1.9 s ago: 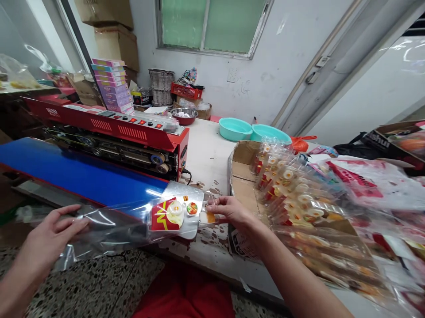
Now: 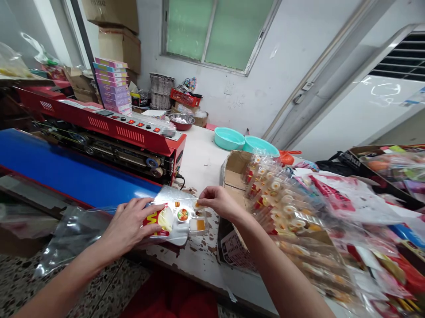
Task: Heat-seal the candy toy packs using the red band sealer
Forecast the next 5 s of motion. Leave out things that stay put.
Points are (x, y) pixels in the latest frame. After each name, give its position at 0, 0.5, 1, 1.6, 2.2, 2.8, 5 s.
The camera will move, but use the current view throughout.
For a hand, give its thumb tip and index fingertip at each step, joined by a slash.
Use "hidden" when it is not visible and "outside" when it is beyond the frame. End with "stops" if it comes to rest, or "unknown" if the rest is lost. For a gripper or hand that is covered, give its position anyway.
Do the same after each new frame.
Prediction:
clear candy toy pack with red fries carton: (170, 220) (170, 219) (167, 220) (165, 224) (157, 238) (157, 245) hidden
left hand: (158, 221)/(165, 206) (159, 221)/(165, 205) (158, 221)/(168, 203) (173, 213)/(171, 217) (187, 201)/(185, 205) (178, 191)/(172, 194) unknown
right hand: (197, 203)/(200, 203) (197, 198)/(201, 196) (189, 203)/(196, 198) (188, 204)/(195, 199) (186, 212)/(186, 202) (187, 200)/(190, 205) (328, 226)/(332, 229)

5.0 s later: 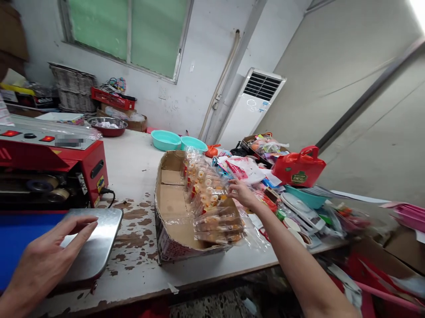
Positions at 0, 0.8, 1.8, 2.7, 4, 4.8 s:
clear candy toy pack with red fries carton: hidden (127, 225) (54, 264) (55, 260) (74, 255) (69, 255)
right hand: (227, 193)/(229, 194) (153, 171)/(160, 174) (103, 225)/(118, 218) (103, 228)/(116, 224) (121, 212)/(125, 216) (105, 221)/(122, 208)

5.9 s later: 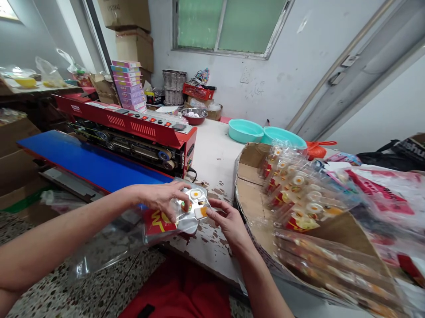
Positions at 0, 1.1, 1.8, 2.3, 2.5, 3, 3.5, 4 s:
clear candy toy pack with red fries carton: (174, 215) (176, 214) (180, 209) (181, 208) (179, 215) (178, 211) (164, 224) (171, 235)
left hand: (180, 221)/(187, 212) (190, 222)/(184, 216) (188, 211)/(184, 209) (186, 212)/(184, 202) (185, 218)/(185, 216) (191, 200)/(189, 203) (200, 183)/(197, 184) (187, 180)/(181, 183)
right hand: (206, 209)/(207, 202) (206, 205)/(206, 198) (211, 202)/(210, 197) (212, 201)/(210, 195) (211, 202)/(209, 196) (207, 201)/(206, 195) (202, 198)/(204, 204) (193, 188)/(197, 191)

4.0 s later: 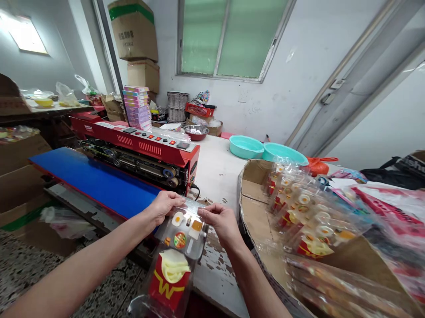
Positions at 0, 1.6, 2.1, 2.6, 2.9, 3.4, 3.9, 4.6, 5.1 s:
clear candy toy pack with red fries carton: hidden hidden outside (335, 278) (336, 286) (354, 296) outside (194, 250) (171, 249)
right hand: (197, 209)/(202, 212) (223, 227)/(225, 227) outside (342, 245)/(359, 224) (343, 256)/(353, 244) (378, 271)/(391, 275) outside (218, 202)/(221, 207) (202, 206)/(207, 213)

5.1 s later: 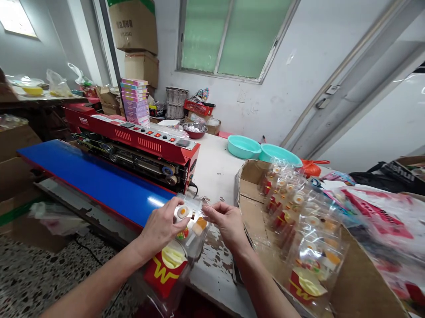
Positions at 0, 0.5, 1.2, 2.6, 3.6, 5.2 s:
clear candy toy pack with red fries carton: (174, 250) (175, 253) (168, 239) hidden (22, 139) hidden
clear candy toy pack with red fries carton: (311, 274) (311, 274) (311, 274) (314, 273) (197, 246) hidden
left hand: (188, 215)/(184, 205) (184, 211)/(178, 200) (182, 187)/(176, 192) (178, 197)/(176, 194) (204, 195)/(203, 192) unknown
right hand: (204, 206)/(207, 213) (202, 209)/(205, 213) (193, 198)/(198, 196) (333, 252)/(345, 254) (221, 200)/(223, 202) (318, 237)/(320, 226)

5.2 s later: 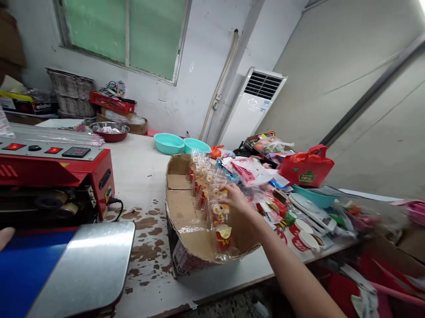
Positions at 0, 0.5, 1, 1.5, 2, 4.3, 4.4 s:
clear candy toy pack with red fries carton: (222, 227) (221, 226) (214, 196) (136, 255) (67, 300) hidden hidden
clear candy toy pack with red fries carton: hidden hidden (214, 214) (214, 214) (214, 214) (226, 201) (223, 192)
right hand: (218, 201)/(219, 193) (221, 207)/(218, 199) (233, 186)/(236, 186) (160, 191)/(161, 191) (102, 220)/(115, 220) (235, 182)/(239, 183) (242, 170)/(245, 170)

